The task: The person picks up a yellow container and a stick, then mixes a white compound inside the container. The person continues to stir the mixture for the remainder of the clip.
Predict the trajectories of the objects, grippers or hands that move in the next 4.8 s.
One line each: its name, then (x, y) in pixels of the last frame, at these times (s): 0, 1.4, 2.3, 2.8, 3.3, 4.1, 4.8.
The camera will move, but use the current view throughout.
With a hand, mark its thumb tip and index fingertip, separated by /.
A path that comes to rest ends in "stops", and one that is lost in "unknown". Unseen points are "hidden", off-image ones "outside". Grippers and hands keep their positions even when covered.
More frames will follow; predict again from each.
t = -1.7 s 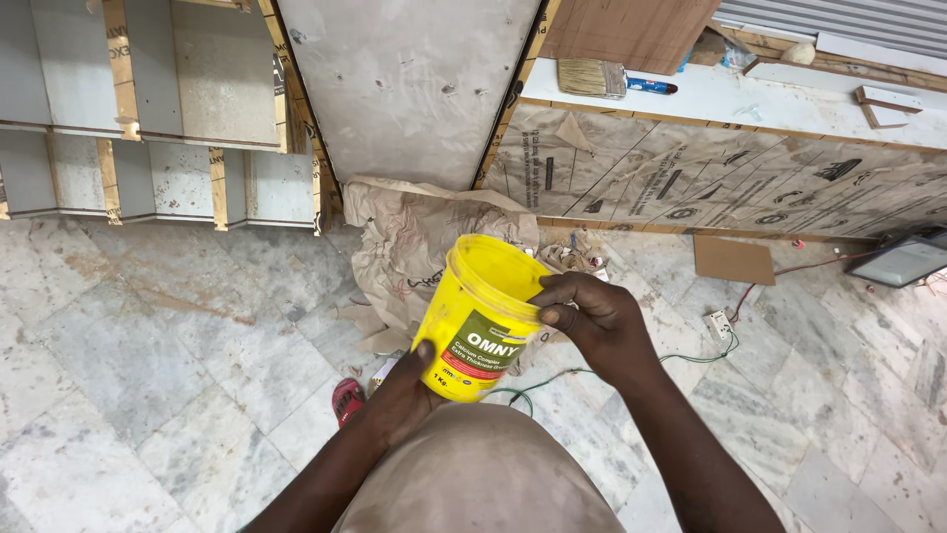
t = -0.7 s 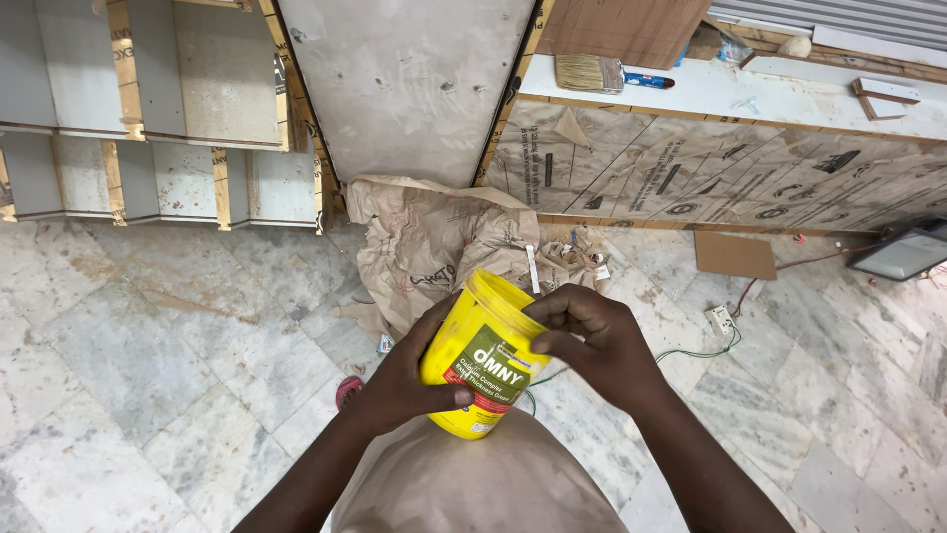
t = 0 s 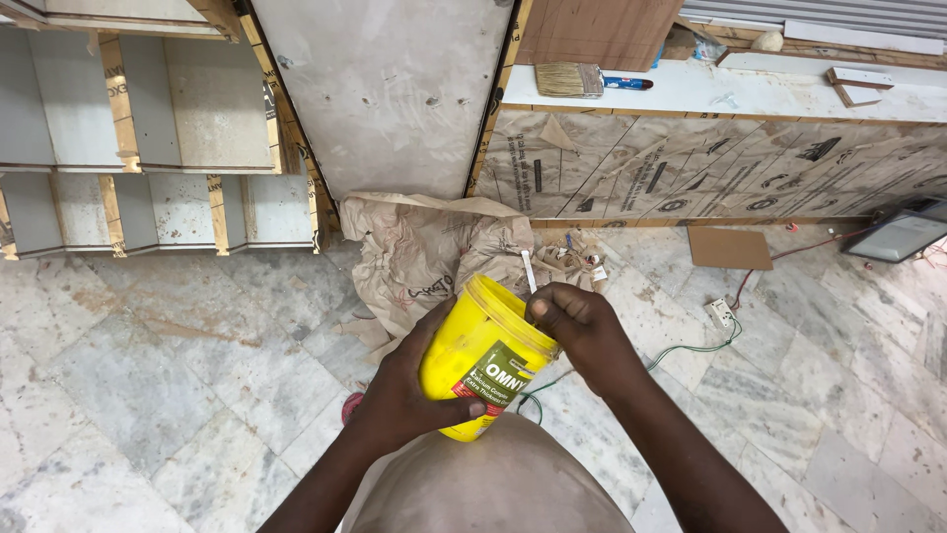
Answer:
yellow plastic OMNY tub: (487, 357) (481, 331) (472, 333) (469, 347) (485, 362) (487, 324) (471, 329)
left hand: (481, 410)/(453, 303) (454, 358)/(452, 287) (432, 349)/(442, 289) (413, 399)/(444, 296) (414, 396)/(459, 314) (405, 284)/(453, 245) (394, 288)/(442, 257)
right hand: (535, 305)/(528, 317) (542, 295)/(543, 297) (536, 294)/(534, 298) (533, 372)/(543, 378) (536, 417)/(537, 412) (490, 388)/(500, 373) (464, 384)/(465, 376)

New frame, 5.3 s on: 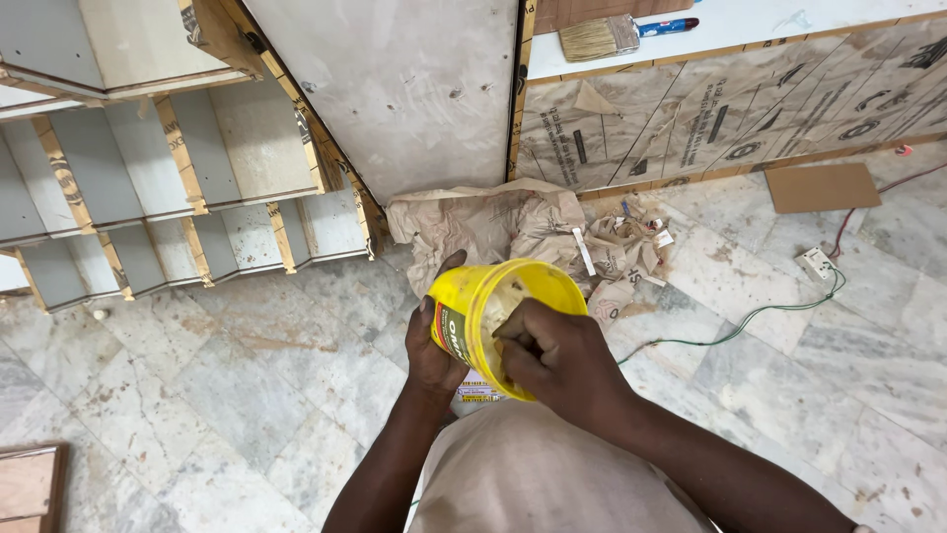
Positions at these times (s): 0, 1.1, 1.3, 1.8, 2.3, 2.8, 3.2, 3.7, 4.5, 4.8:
yellow plastic OMNY tub: (503, 323) (488, 273) (495, 276) (492, 266) (506, 287) (506, 288) (496, 292) (495, 290) (499, 291) (508, 291)
left hand: (425, 295)/(464, 258) (460, 313)/(413, 265) (458, 311)/(422, 265) (405, 282)/(447, 257) (431, 301)/(470, 278) (425, 296)/(464, 277) (415, 296)/(442, 266) (416, 302)/(434, 263) (413, 296)/(443, 264) (421, 290)/(453, 268)
right hand: (506, 349)/(514, 341) (568, 256)/(563, 265) (577, 250)/(569, 259) (575, 298)/(570, 264) (561, 289)/(573, 282) (562, 285)/(558, 292) (559, 317)/(556, 316) (565, 346)/(567, 342) (565, 341)/(571, 340) (568, 327)/(571, 329)

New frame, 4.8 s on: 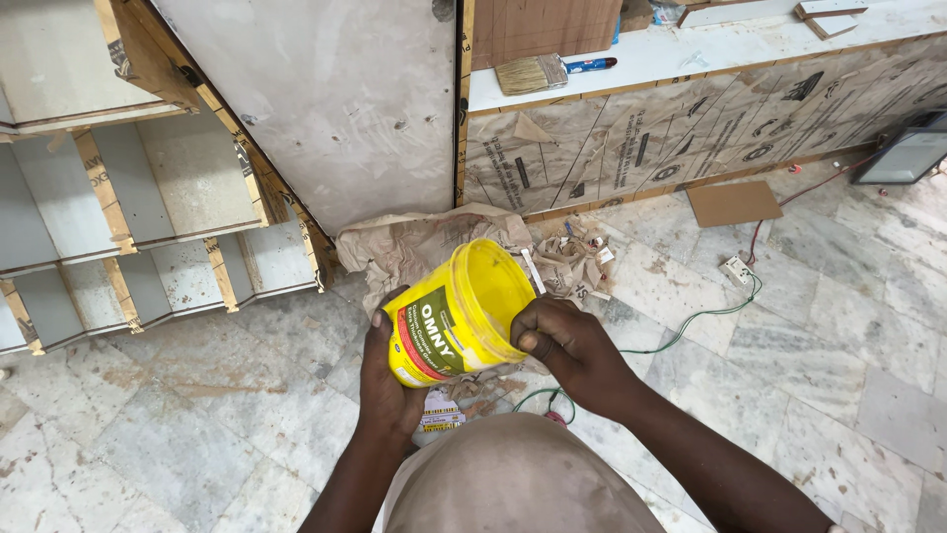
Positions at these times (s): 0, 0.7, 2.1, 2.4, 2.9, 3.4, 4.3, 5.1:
yellow plastic OMNY tub: (462, 312) (469, 332) (480, 334) (484, 331) (483, 322) (479, 339) (473, 370) (474, 325)
left hand: (375, 318)/(407, 294) (387, 311)/(423, 286) (407, 320)/(462, 312) (407, 314)/(462, 309) (421, 321)/(493, 321) (408, 290)/(454, 292) (402, 302)/(453, 292) (394, 301)/(446, 299)
right hand: (521, 343)/(523, 344) (512, 388)/(516, 382) (534, 392)/(532, 383) (537, 367)/(534, 367) (539, 345)/(542, 322) (541, 409)/(541, 396) (563, 377)/(550, 368) (601, 293)/(597, 281)

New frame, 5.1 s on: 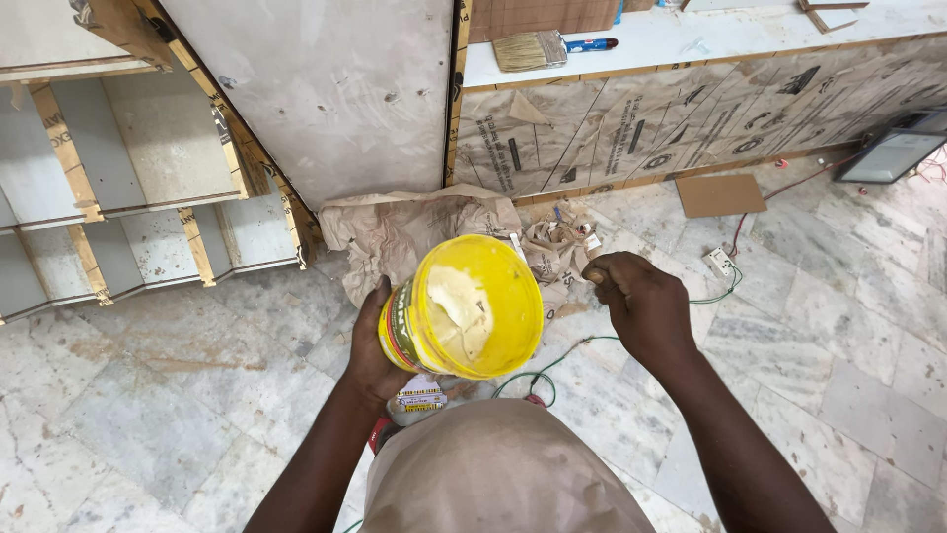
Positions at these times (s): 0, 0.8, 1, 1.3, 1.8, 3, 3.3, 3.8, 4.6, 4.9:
yellow plastic OMNY tub: (463, 309) (461, 335) (469, 329) (470, 329) (489, 340) (467, 327) (474, 330) (530, 344) (506, 345) (511, 339)
left hand: (381, 282)/(436, 281) (391, 292)/(425, 281) (396, 294)/(427, 283) (394, 292)/(432, 283) (404, 295)/(444, 280) (380, 310)/(418, 293) (394, 316)/(429, 286) (485, 336)/(491, 294) (476, 305)/(464, 302) (480, 310)/(475, 289)
right hand: (595, 282)/(592, 269) (530, 298)/(542, 294) (531, 291)/(544, 289) (540, 341)/(550, 336) (544, 294)/(559, 286) (556, 313)/(547, 305) (533, 327)/(529, 288) (541, 295)/(532, 280) (518, 300)/(510, 285) (520, 293)/(514, 279)

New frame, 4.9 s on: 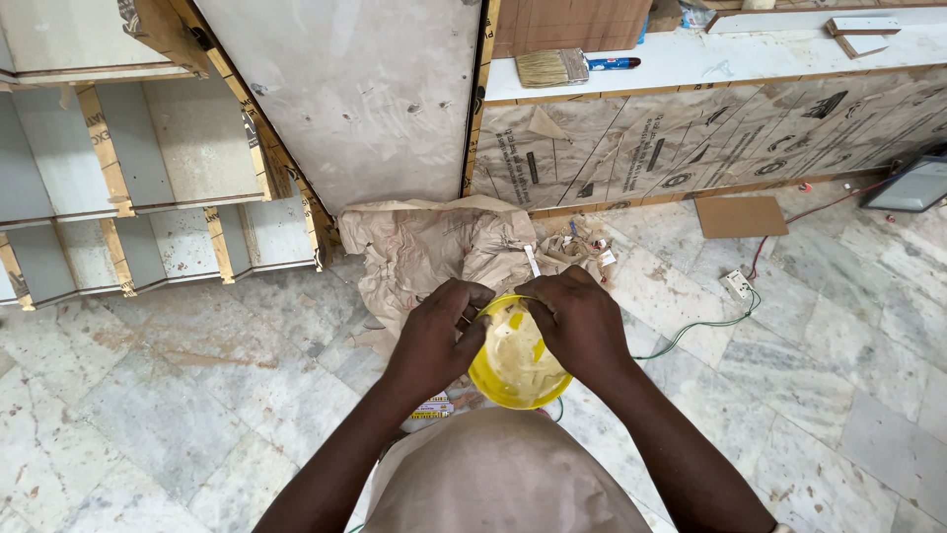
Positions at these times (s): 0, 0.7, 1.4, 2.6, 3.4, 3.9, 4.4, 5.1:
yellow plastic OMNY tub: (518, 352) (514, 366) (516, 364) (512, 313) (509, 317) (501, 316) stops
left hand: (488, 322)/(485, 300) (500, 326)/(476, 316) (458, 320)/(498, 298) (506, 375)/(457, 289) (476, 368)/(454, 284) (416, 315)/(455, 267) (423, 304)/(465, 282) (431, 294)/(463, 278)
right hand: (530, 307)/(524, 292) (514, 321)/(508, 311) (536, 316)/(526, 307) (593, 279)/(558, 290) (600, 278)/(595, 292) (588, 340)/(587, 319) (542, 361)/(546, 349) (549, 339)/(556, 343)

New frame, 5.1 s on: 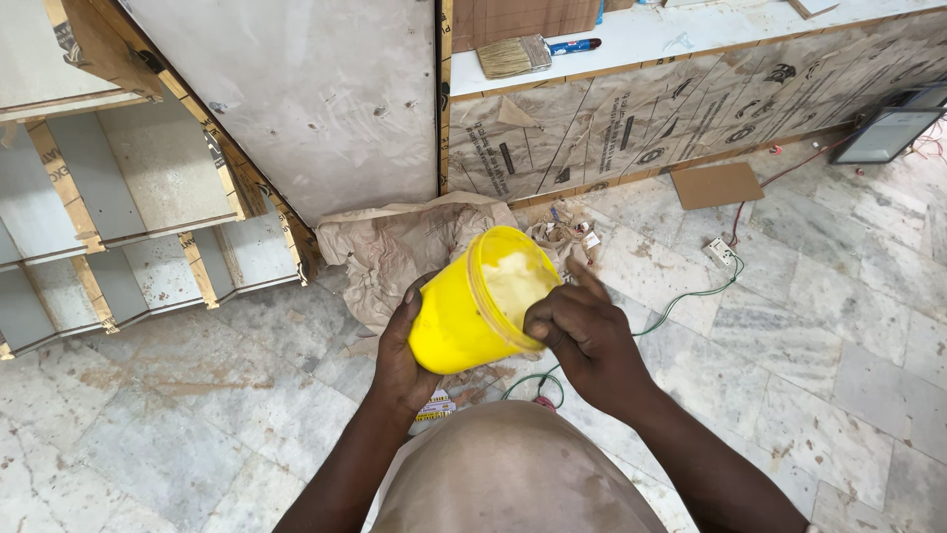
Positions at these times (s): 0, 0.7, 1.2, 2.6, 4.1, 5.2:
yellow plastic OMNY tub: (481, 302) (481, 298) (482, 306) (483, 319) (476, 316) (477, 331)
left hand: (414, 295)/(444, 275) (411, 294)/(444, 278) (410, 309)/(434, 290) (404, 309)/(449, 293) (415, 290)/(462, 296) (419, 304)/(474, 306)
right hand: (534, 326)/(540, 329) (538, 311)/(537, 298) (542, 293)/(540, 296) (539, 313)/(536, 303) (547, 344)/(541, 334) (551, 380)/(554, 369)

